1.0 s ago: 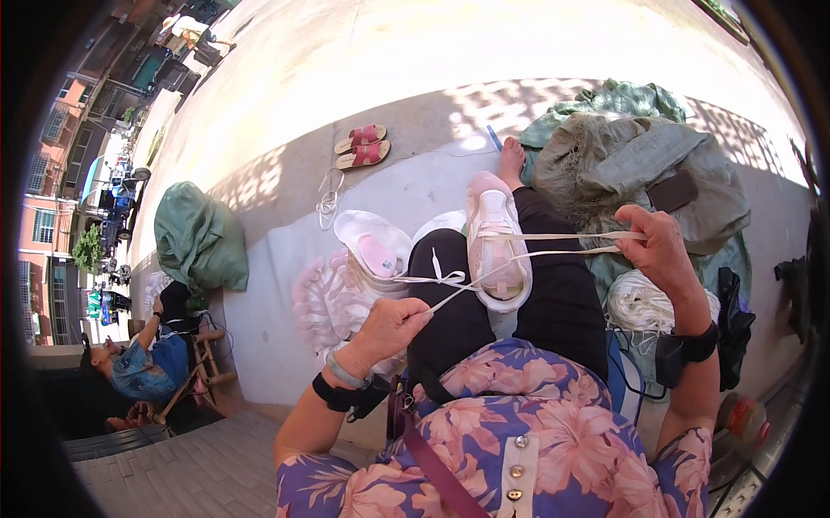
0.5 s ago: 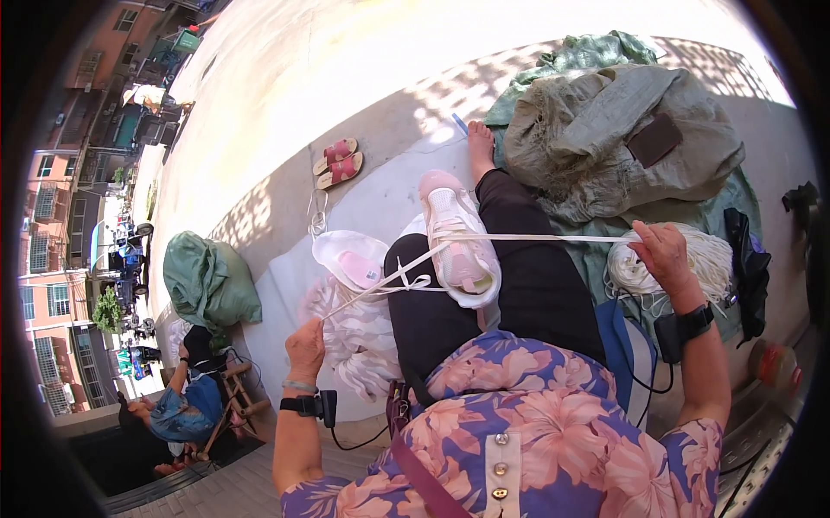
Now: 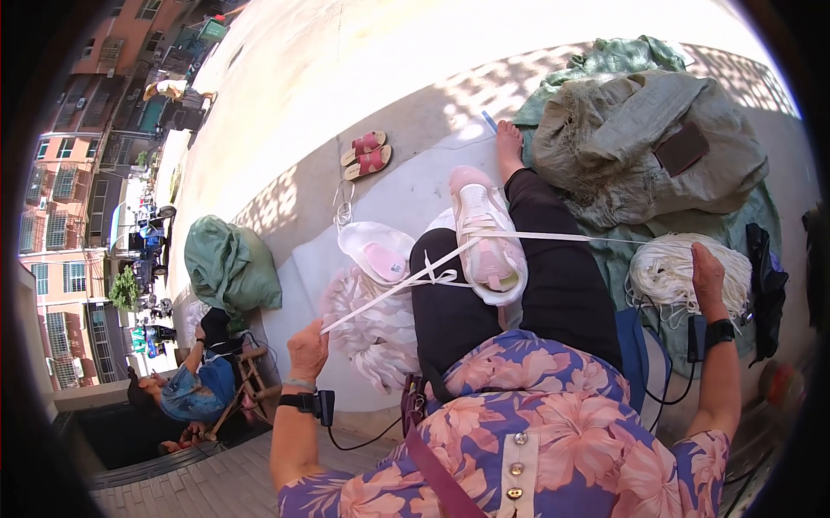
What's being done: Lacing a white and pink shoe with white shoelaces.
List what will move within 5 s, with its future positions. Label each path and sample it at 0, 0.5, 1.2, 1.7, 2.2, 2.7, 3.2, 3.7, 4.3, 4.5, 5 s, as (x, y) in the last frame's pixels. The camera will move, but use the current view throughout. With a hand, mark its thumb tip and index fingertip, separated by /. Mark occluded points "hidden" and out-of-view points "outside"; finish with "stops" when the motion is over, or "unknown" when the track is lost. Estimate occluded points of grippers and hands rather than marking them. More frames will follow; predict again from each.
left hand: (327, 330)/(324, 327) (332, 329)/(336, 349) (456, 229)/(461, 246) (442, 235)/(455, 246) (456, 248)/(459, 254) (460, 241)/(462, 241) (462, 239)/(461, 233) (467, 234)/(463, 227) (478, 259)/(468, 237) stops
right hand: (694, 253)/(694, 247) (683, 252)/(680, 269) (509, 220)/(511, 225) (515, 225)/(514, 225) (510, 235)/(515, 235) (500, 260)/(494, 249) (491, 249)/(482, 231) (491, 249)/(482, 230) (484, 248)/(483, 243) (481, 242)/(480, 237) (501, 246)/(504, 243)

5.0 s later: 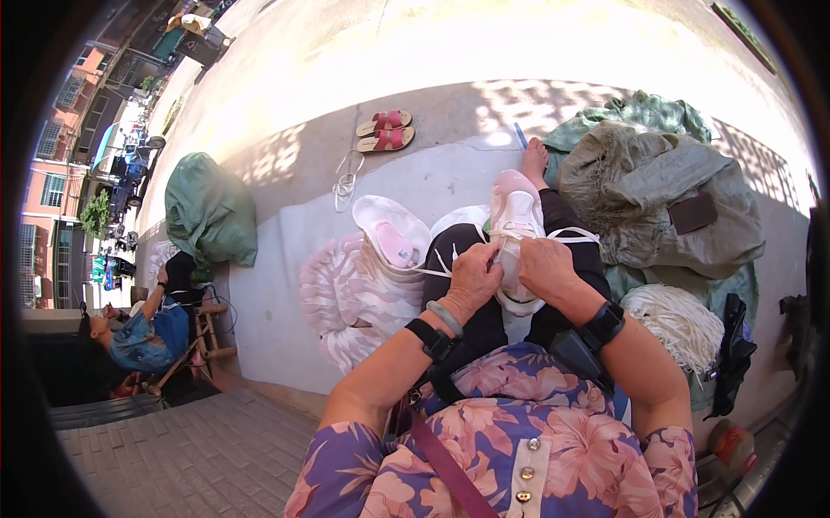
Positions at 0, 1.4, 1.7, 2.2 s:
left hand: (495, 264)/(499, 243) (477, 259)/(475, 261) (514, 268)/(514, 260) (502, 261)/(497, 254)
right hand: (526, 258)/(529, 257) (549, 280)/(556, 261) (528, 280)/(544, 263) (531, 276)/(542, 262)

